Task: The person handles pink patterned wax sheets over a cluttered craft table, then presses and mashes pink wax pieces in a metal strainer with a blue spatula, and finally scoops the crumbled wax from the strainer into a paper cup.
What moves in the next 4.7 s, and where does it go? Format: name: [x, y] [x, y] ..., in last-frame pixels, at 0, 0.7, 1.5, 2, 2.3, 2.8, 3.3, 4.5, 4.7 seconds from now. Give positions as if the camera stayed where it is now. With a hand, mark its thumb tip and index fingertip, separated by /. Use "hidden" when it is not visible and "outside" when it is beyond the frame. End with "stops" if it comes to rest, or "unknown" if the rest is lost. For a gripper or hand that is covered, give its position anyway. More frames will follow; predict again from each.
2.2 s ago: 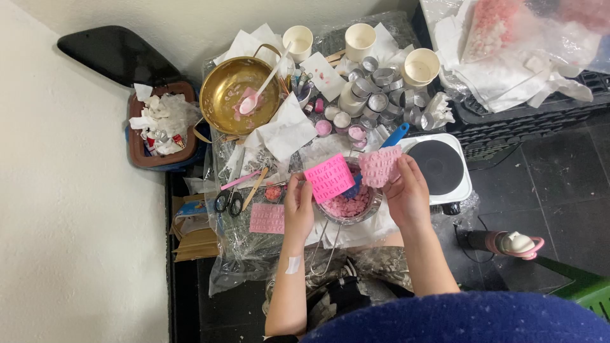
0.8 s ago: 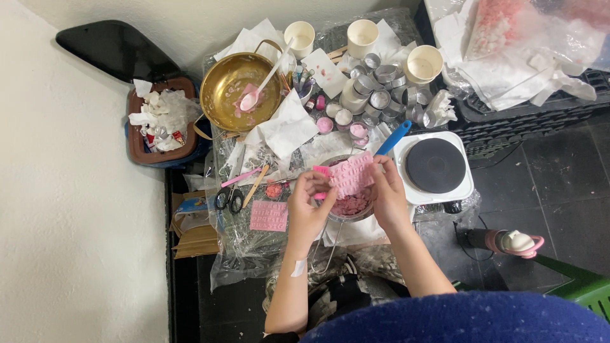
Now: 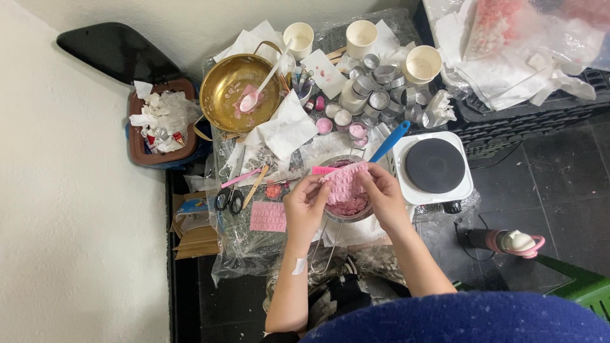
bright pink silicone mold: [324, 172] [328, 182] [329, 183] [331, 184] [330, 189] [335, 185] [352, 174] [363, 177] [361, 176]
pale pink patterned wax sheet: [345, 182] [265, 209] [264, 215] [259, 219] stops
left hand: [330, 186]/[327, 177] [255, 208]/[251, 198] [268, 201]/[254, 192] [317, 199]/[309, 200] [314, 201]/[307, 202] [312, 191]/[309, 191] [334, 199]/[331, 193] [354, 190]/[351, 184] [347, 199]/[342, 194]
right hand: [362, 174]/[355, 169] [342, 175]/[336, 167] [336, 191]/[331, 164] [339, 186]/[334, 164] [343, 188]/[333, 169] [346, 187]/[344, 173] [364, 169]/[357, 160] [369, 183]/[369, 169] [376, 177]/[372, 163]

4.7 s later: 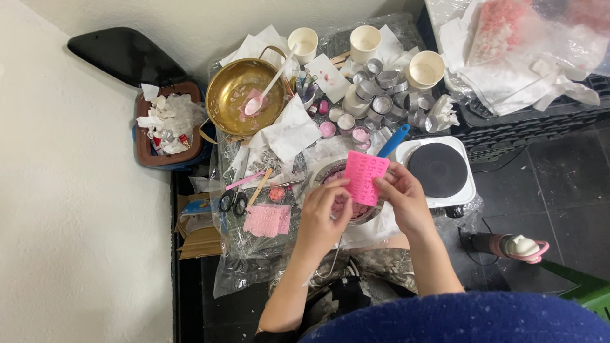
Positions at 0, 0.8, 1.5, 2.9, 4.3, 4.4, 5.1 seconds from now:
bright pink silicone mold: [365, 178] [368, 174] [367, 178] [368, 191] [375, 179] [375, 179] [370, 177]
left hand: [350, 200]/[345, 195] [337, 197]/[335, 192] [338, 193]/[337, 188] [357, 190]/[355, 183] [332, 192]/[329, 188] [331, 192]/[329, 188] [329, 199]/[330, 193]
right hand: [379, 179]/[375, 165] [387, 174]/[382, 161] [381, 179]/[380, 166] [362, 191]/[370, 164] [377, 174]/[384, 158] [379, 174]/[385, 158] [397, 166]/[384, 156]

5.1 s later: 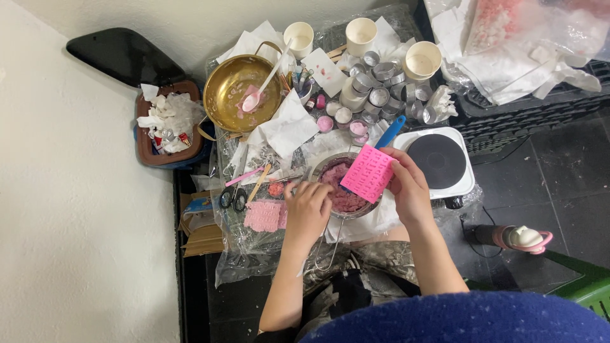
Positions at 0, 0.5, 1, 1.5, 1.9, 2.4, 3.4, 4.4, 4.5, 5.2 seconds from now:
bright pink silicone mold: [369, 173] [365, 176] [306, 175] [215, 140] [219, 120] [218, 113] stops
white plastic spoon: [265, 84] [265, 84] [265, 84] [247, 110] [243, 93] [228, 77] stops
thin pink wax scrap: [250, 99] [250, 99] [250, 99] [250, 99] [250, 99] [250, 99] [250, 99] [236, 112] [234, 112] [240, 119]
left hand: [329, 196]/[330, 190] [336, 197]/[332, 194] [305, 189]/[300, 180] [214, 145]/[208, 141] [217, 126]/[212, 121] [237, 125]/[237, 120] [235, 121]/[238, 118] [237, 123]/[239, 121] [237, 123]/[239, 122] [235, 125]/[237, 115]
right hand: [396, 162]/[382, 152] [389, 164]/[378, 155] [319, 164]/[310, 154] [256, 114]/[251, 105] [262, 102]/[263, 99] [262, 103]/[259, 102] [256, 108]/[254, 106] [249, 111]/[242, 105] [246, 109]/[239, 100] [251, 124]/[246, 114]

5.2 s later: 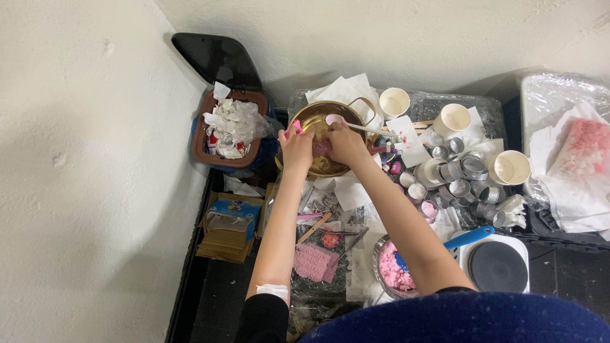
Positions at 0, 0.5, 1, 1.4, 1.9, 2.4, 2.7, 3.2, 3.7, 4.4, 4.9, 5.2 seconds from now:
bright pink silicone mold: [295, 129] [295, 129] [294, 127] [294, 127] [294, 129] [296, 128] [296, 129] [293, 132] [292, 131] [307, 128] [302, 129] [300, 127]
thin pink wax scrap: [322, 148] [322, 147] [322, 147] [323, 145] [323, 148] [323, 148] [323, 146] [327, 143] [323, 142] [316, 128] stops
left hand: [305, 145]/[311, 135] [306, 143]/[312, 132] [314, 153]/[315, 141] [316, 155]/[313, 142] [317, 155]/[314, 143] [319, 155]/[315, 140] [319, 155]/[315, 140] [325, 154]/[318, 143] [319, 144]/[315, 138] [320, 127]/[308, 124] [312, 135]/[305, 132] [310, 133]/[304, 131]
right hand: [324, 151]/[322, 138] [326, 148]/[327, 139] [333, 139]/[329, 139] [331, 141]/[324, 134] [332, 143]/[329, 143] [333, 139]/[329, 135] [332, 139]/[329, 136] [334, 140]/[336, 130] [344, 139]/[335, 131] [330, 141]/[328, 135] [320, 146]/[321, 139] [315, 145]/[316, 137]

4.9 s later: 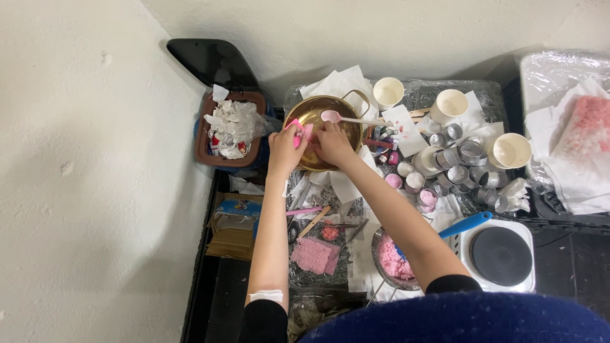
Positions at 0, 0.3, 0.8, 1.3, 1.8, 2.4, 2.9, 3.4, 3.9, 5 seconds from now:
thin pink wax scrap: [308, 132] [306, 131] [306, 130] [326, 136] [337, 150] [413, 247] [418, 259] [417, 260] [417, 263] [422, 266]
left hand: [306, 136]/[299, 134] [304, 134]/[298, 132] [303, 134]/[297, 131] [320, 138]/[314, 137] [336, 161]/[326, 152] [405, 248]/[406, 236] [410, 263]/[411, 255] [413, 267]/[415, 263] [406, 276]/[409, 268] [416, 276]/[413, 263]
right hand: [316, 146]/[317, 139] [311, 145]/[311, 137] [319, 136]/[317, 133] [339, 121]/[339, 119] [348, 148]/[348, 144] [421, 249]/[419, 230] [428, 259]/[426, 255] [426, 251]/[426, 245] [426, 261]/[428, 250] [423, 272]/[423, 264]

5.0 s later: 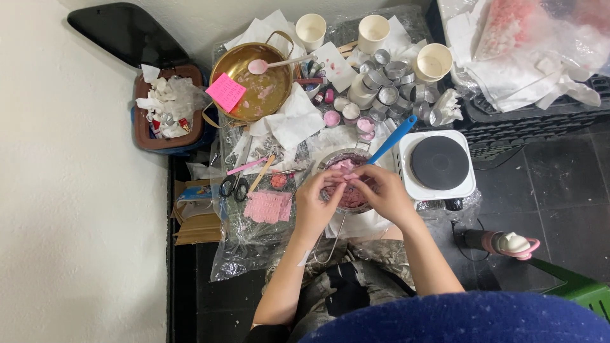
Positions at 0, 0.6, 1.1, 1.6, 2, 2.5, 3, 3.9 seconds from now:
left hand: [343, 183]/[338, 172] [335, 182]/[338, 178] [348, 187]/[343, 173] [345, 178]/[345, 181] [336, 174]/[342, 178] [344, 197]/[342, 184] [315, 165]/[319, 153] [301, 163]/[301, 161]
right hand: [353, 182]/[354, 176] [368, 171]/[365, 172] [361, 183]/[357, 173] [357, 184]/[353, 174] [357, 177]/[351, 172] [366, 182]/[356, 171] [360, 177]/[365, 172] [361, 179]/[367, 173]

